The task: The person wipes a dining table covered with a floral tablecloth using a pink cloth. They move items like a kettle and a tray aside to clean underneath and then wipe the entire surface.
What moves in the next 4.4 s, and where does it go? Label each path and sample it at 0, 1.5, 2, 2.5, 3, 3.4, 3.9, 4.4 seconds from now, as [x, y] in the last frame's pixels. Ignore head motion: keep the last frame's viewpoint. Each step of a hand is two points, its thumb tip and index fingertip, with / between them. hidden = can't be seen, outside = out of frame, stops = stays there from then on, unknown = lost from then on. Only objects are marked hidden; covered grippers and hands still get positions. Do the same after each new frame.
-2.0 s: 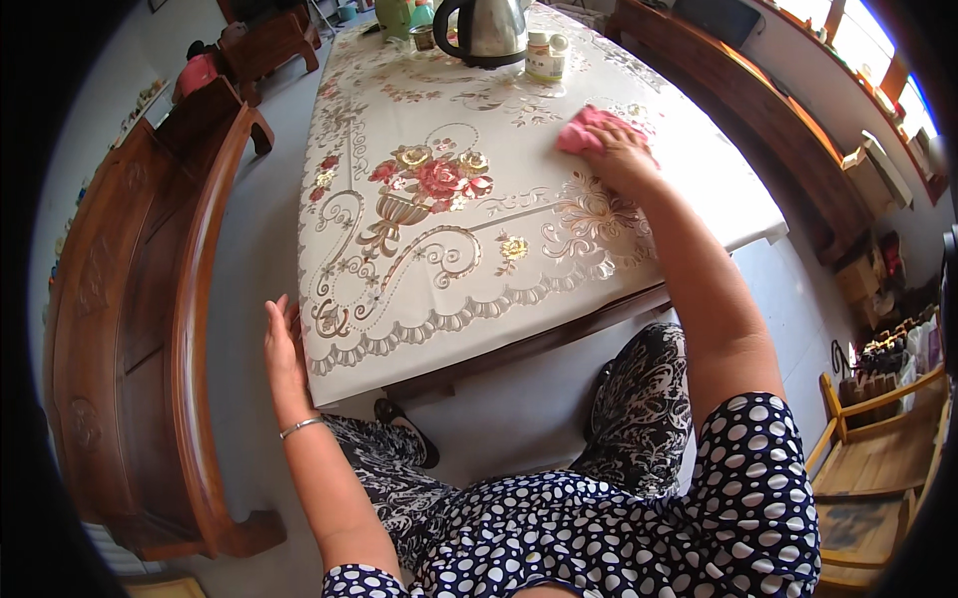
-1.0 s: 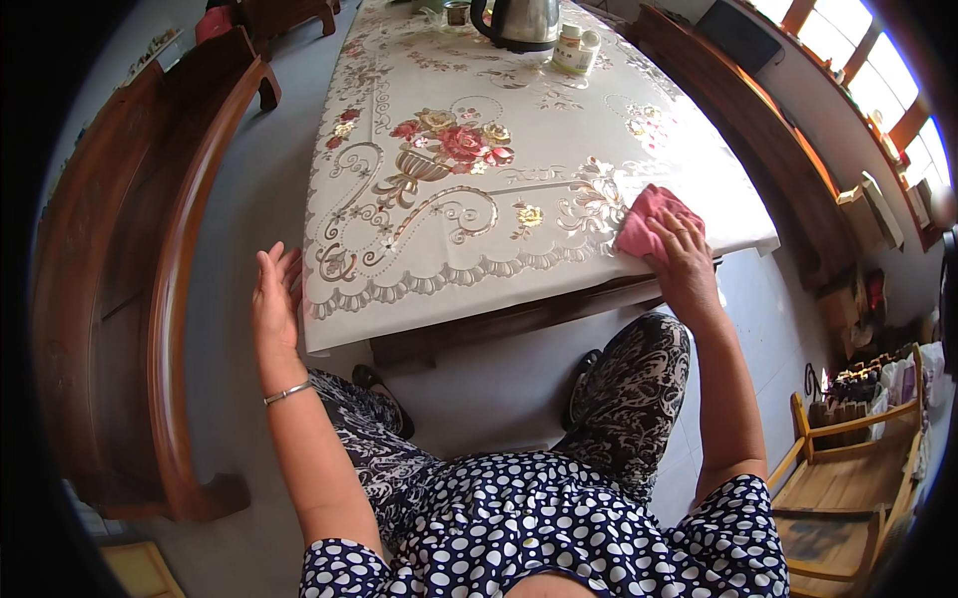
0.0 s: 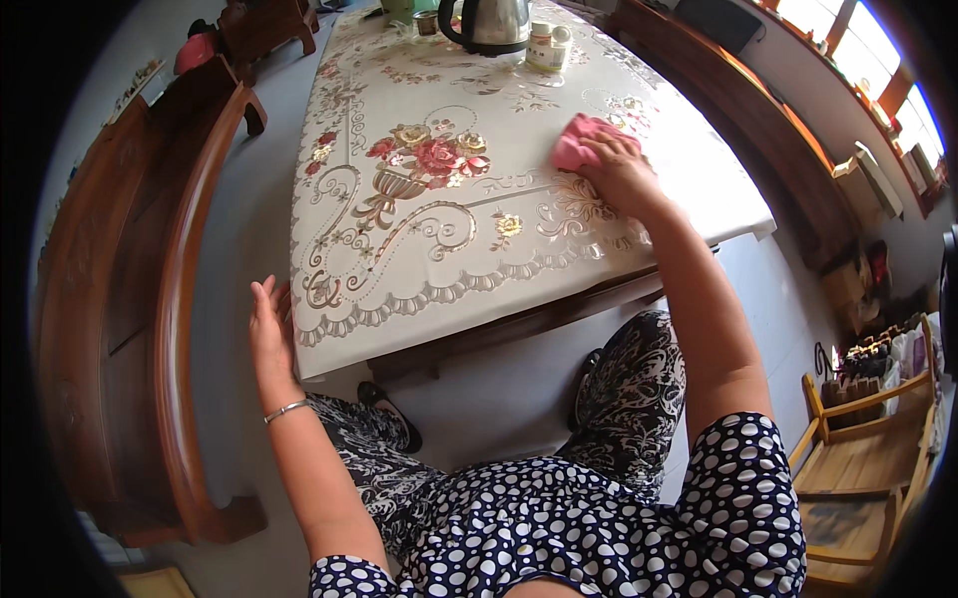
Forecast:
pink cloth: [593, 147] [407, 276] [493, 153] [741, 185] [662, 202] [389, 281] [328, 173] [344, 132]
left hand: [253, 280]/[274, 275] [255, 283]/[278, 273] [261, 276]/[281, 270] [260, 275]/[279, 270] [257, 281]/[279, 271] [256, 284]/[282, 271] [284, 276]/[306, 264] [285, 273]/[308, 266]
right hand: [582, 168]/[585, 143] [406, 321]/[381, 287] [489, 184]/[485, 155] [724, 187]/[736, 173] [653, 227]/[658, 199] [399, 326]/[371, 289] [324, 202]/[316, 175] [330, 155]/[333, 132]

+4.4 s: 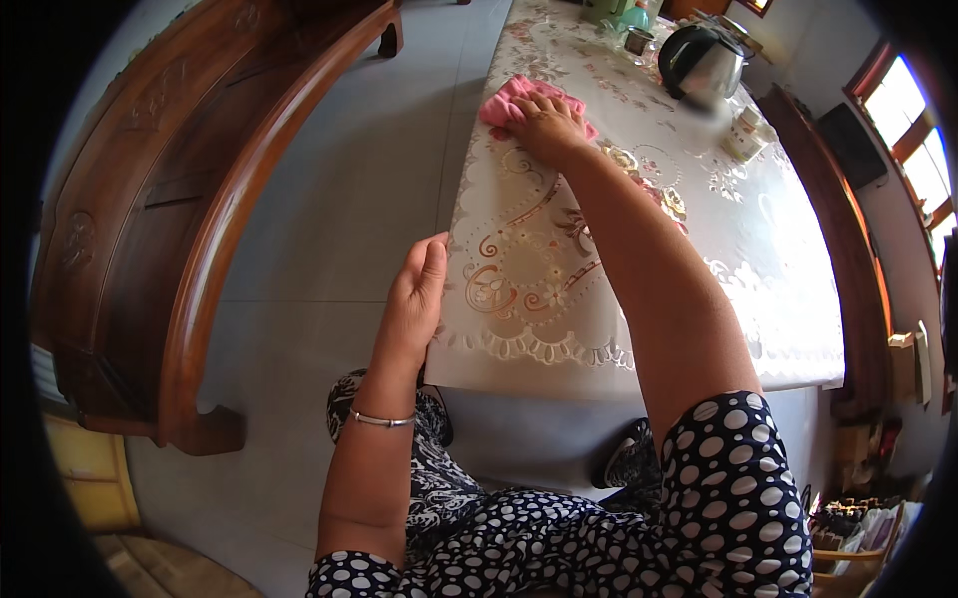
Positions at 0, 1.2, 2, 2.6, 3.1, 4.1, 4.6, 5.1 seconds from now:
pink cloth: [530, 108] [610, 158] [613, 96] [657, 231] [683, 242] [682, 125] [727, 203] [733, 343]
right hand: [506, 123]/[515, 100] [596, 185]/[597, 149] [596, 107]/[601, 89] [647, 269]/[647, 227] [674, 279]/[676, 238] [669, 134]/[678, 117] [712, 224]/[718, 198] [713, 381]/[725, 337]

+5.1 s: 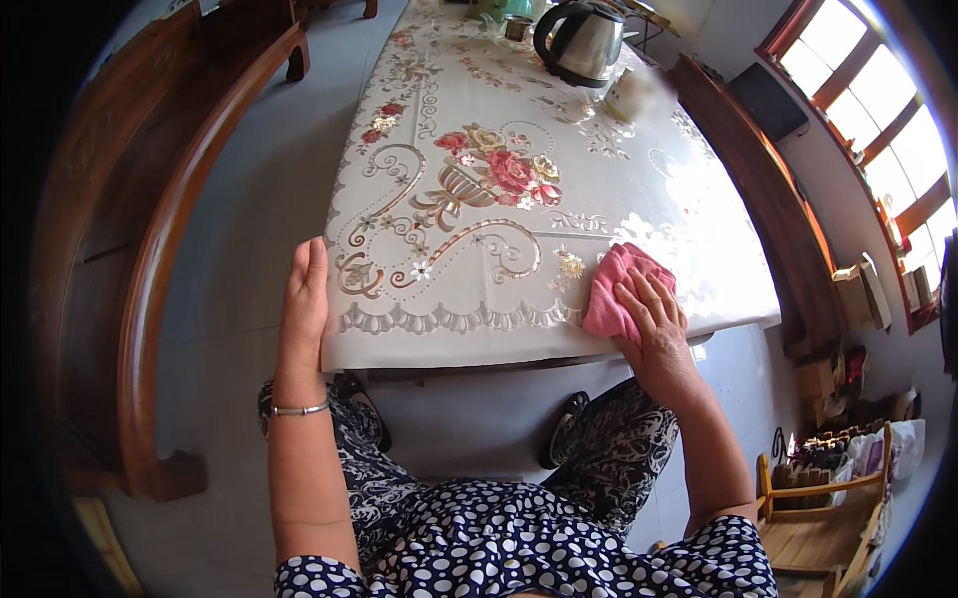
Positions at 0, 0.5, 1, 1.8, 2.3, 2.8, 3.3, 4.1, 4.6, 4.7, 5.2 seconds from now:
pink cloth: [629, 292] [575, 137] [584, 110] [662, 250] [614, 203] [576, 104] [571, 99] [591, 265] [556, 189] [549, 161] [539, 104]
right hand: [616, 333]/[619, 286] [564, 157]/[567, 131] [569, 122]/[577, 102] [652, 280]/[658, 246] [603, 235]/[606, 196] [559, 113]/[571, 96] [561, 110]/[571, 95] [580, 305]/[580, 262] [549, 223]/[546, 184] [537, 188]/[537, 154] [518, 115]/[525, 95]

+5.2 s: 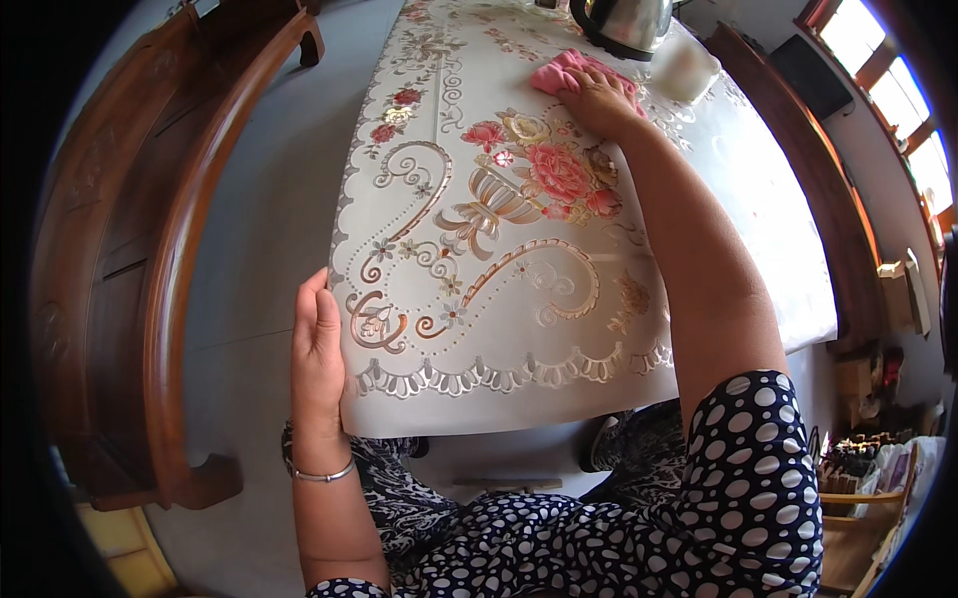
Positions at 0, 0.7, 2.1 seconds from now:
pink cloth: [581, 79] [582, 141] [509, 81]
left hand: [319, 292]/[336, 271] [322, 273]/[340, 255] [321, 285]/[337, 263]
right hand: [556, 93]/[563, 69] [562, 167]/[566, 132] [488, 104]/[497, 77]

